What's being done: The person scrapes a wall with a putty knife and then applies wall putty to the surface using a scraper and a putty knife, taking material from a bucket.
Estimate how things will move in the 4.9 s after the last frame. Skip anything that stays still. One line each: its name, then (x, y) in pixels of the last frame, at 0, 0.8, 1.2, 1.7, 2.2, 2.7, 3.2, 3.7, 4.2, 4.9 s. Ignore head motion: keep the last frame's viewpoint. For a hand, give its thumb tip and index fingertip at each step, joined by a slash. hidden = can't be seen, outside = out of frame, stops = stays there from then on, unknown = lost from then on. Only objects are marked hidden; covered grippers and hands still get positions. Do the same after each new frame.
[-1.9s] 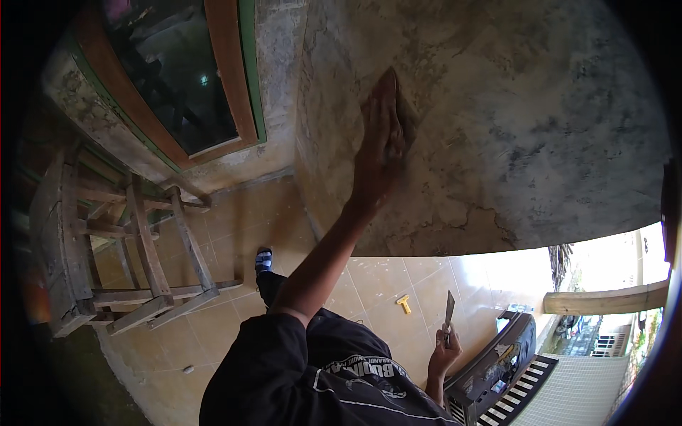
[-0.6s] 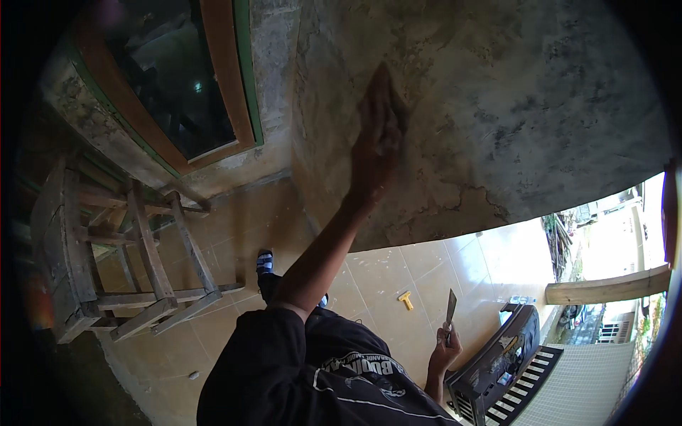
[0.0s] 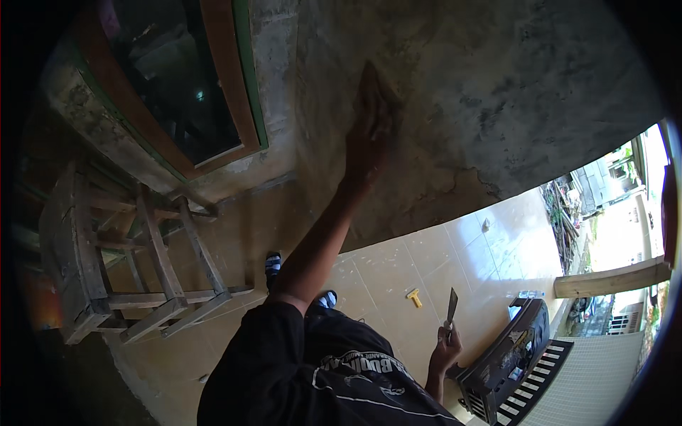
red plastic scraper: (377, 92) (368, 218) (360, 222) (360, 255) (321, 230) (246, 298) (107, 316) (92, 345) (76, 313) (75, 308)
metal putty knife: (451, 312) (442, 320) (404, 286) (401, 253) (380, 266) (294, 266) (190, 297) (111, 321) (94, 285) (91, 258)
left hand: (382, 118)/(371, 87) (379, 226)/(381, 205) (331, 240)/(331, 224) (335, 267)/(339, 252) (291, 247)/(293, 227) (216, 297)/(225, 277) (107, 332)/(102, 319) (96, 360)/(91, 347) (78, 322)/(66, 310) unknown
right hand: (444, 328)/(447, 323) (436, 335)/(438, 331) (418, 306)/(400, 313) (419, 276)/(398, 289) (400, 290)/(382, 297) (325, 278)/(318, 263) (206, 317)/(210, 317) (120, 331)/(130, 338) (99, 297)/(111, 307) (97, 272)/(104, 282)

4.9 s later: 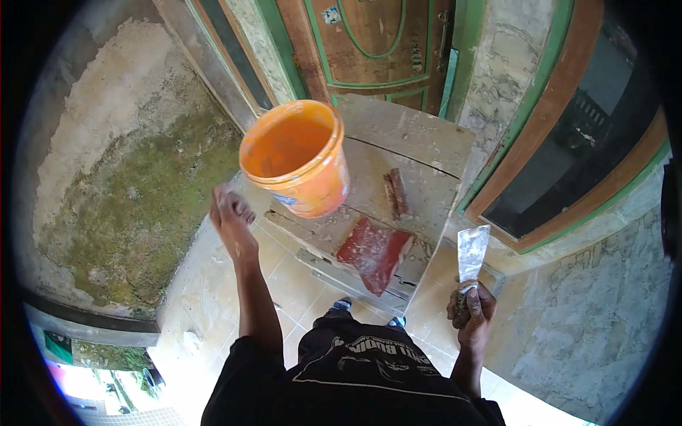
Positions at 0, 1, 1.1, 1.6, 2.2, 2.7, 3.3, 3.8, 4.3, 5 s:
metal putty knife: (470, 265) (388, 313) (375, 310) (297, 272) (273, 218) (277, 209) (283, 245) (288, 248) (327, 233) (306, 247)
orange plastic bucket: (297, 160) (297, 160) (297, 160) (289, 193) (298, 221) (293, 202) (285, 210) (295, 219) (294, 219) (302, 221)
left hand: (221, 192)/(233, 192) (246, 140)/(262, 138) (264, 132)/(276, 145) (246, 192)/(242, 150) (249, 215)/(258, 164) (241, 194)/(251, 148) (238, 225)/(226, 184) (251, 253)/(250, 218) (251, 250)/(250, 216) (260, 249)/(259, 211)
right hand: (474, 288)/(458, 291) (367, 338)/(376, 321) (348, 339)/(372, 319) (304, 333)/(305, 315) (279, 260)/(274, 244) (280, 249)/(271, 230) (279, 275)/(289, 256) (286, 295)/(301, 267) (307, 283)/(326, 255) (298, 294)/(315, 267)

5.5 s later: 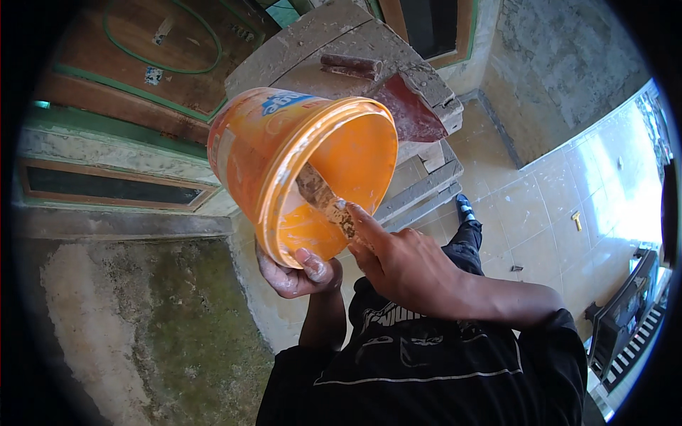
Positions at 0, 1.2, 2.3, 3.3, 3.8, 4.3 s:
red plastic scraper: (411, 111) (411, 111) (411, 111) (382, 113) (462, 147) (540, 143)
metal putty knife: (325, 199) (312, 156) (348, 58) (392, 50) (405, 59) (453, 70)
orange plastic bucket: (304, 173) (256, 177) (260, 125) stops
left hand: (298, 251)/(258, 230) (220, 253)/(202, 232) (453, 153)/(428, 116) (370, 151)/(365, 134) (444, 181)/(428, 176) (513, 184)/(489, 160)
right hand: (363, 250)/(363, 207) (416, 204)/(388, 157) (464, 73)/(416, 62) (508, 80)/(449, 65) (483, 148)/(454, 106) (512, 153)/(502, 121)

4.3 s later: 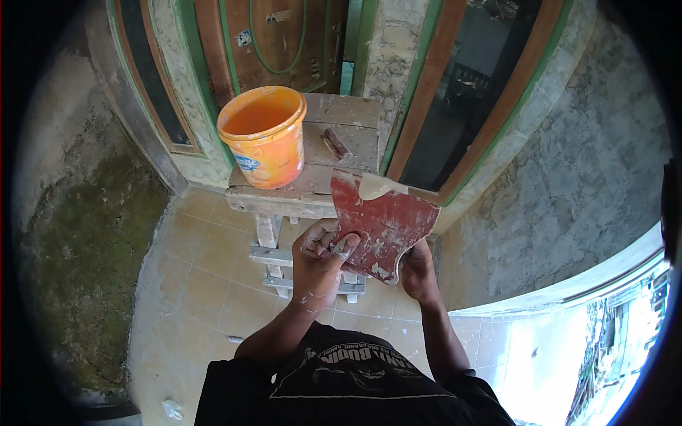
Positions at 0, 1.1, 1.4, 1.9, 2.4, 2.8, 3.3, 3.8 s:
red plastic scraper: (382, 224) (491, 322) (499, 334) (496, 311) (500, 333) (488, 355) (501, 320) (473, 356)
metal putty knife: (384, 181) (486, 290) (473, 294) (497, 339) (465, 343) (455, 337) (459, 330) (466, 315)
left hand: (355, 239)/(351, 223) (432, 311)/(433, 304) (441, 321)/(442, 312) (433, 272)/(429, 261) (446, 296)/(442, 293) (446, 322)/(445, 316) (431, 290)/(433, 280) (423, 318)/(425, 316)
right hand: (391, 253)/(394, 227) (477, 328)/(455, 334) (460, 341)/(441, 344) (484, 370)/(485, 357) (465, 377)/(477, 363) (457, 370)/(470, 356) (457, 366)/(469, 352) (458, 345)/(476, 333)

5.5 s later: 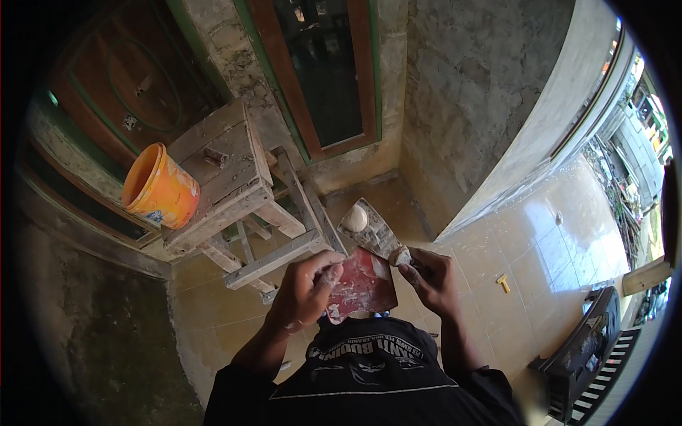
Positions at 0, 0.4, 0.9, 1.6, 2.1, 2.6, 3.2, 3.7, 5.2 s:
red plastic scraper: (363, 284) (345, 282) (318, 242) (356, 254) (362, 274) (353, 229) (363, 258) (387, 271) (391, 88)
metal putty knife: (377, 236) (383, 254) (417, 250) (392, 234) (393, 250) (446, 243) (401, 242) (427, 240) (413, 94)
left hand: (336, 268)/(339, 261) (319, 252)/(326, 248) (281, 228)/(289, 224) (335, 253)/(336, 236) (337, 243)/(345, 239) (316, 220)/(320, 212) (345, 256)/(344, 242) (365, 248)/(370, 244) (377, 86)/(384, 77)
right hand: (402, 269)/(400, 254) (415, 261)/(412, 250) (437, 264)/(438, 249) (419, 257)/(416, 261) (423, 260)/(421, 249) (454, 268)/(454, 256) (428, 265)/(421, 268) (433, 260)/(437, 245) (423, 101)/(418, 113)

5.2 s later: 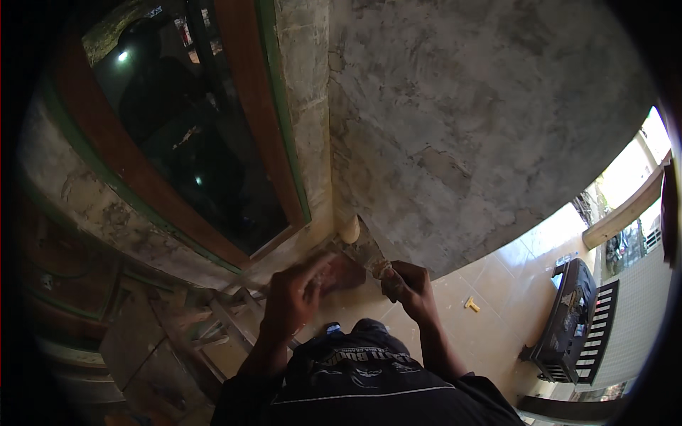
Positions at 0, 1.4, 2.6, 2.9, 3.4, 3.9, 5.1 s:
red plastic scraper: (341, 273) (335, 108) (275, 18) outside outside outside (355, 118)
metal putty knife: (368, 250) (344, 101) (355, 102) (359, 100) (380, 93) (390, 102) (380, 99)
left hand: (318, 272)/(325, 252) (313, 130)/(315, 101) (267, 36)/(267, 24) outside outside outside (307, 123)/(320, 110)
right hand: (388, 271)/(380, 278) (343, 149)/(343, 126) (353, 122)/(350, 120) (361, 122)/(356, 117) (385, 119)/(377, 111) (394, 130)/(387, 120) (379, 139)/(378, 123)

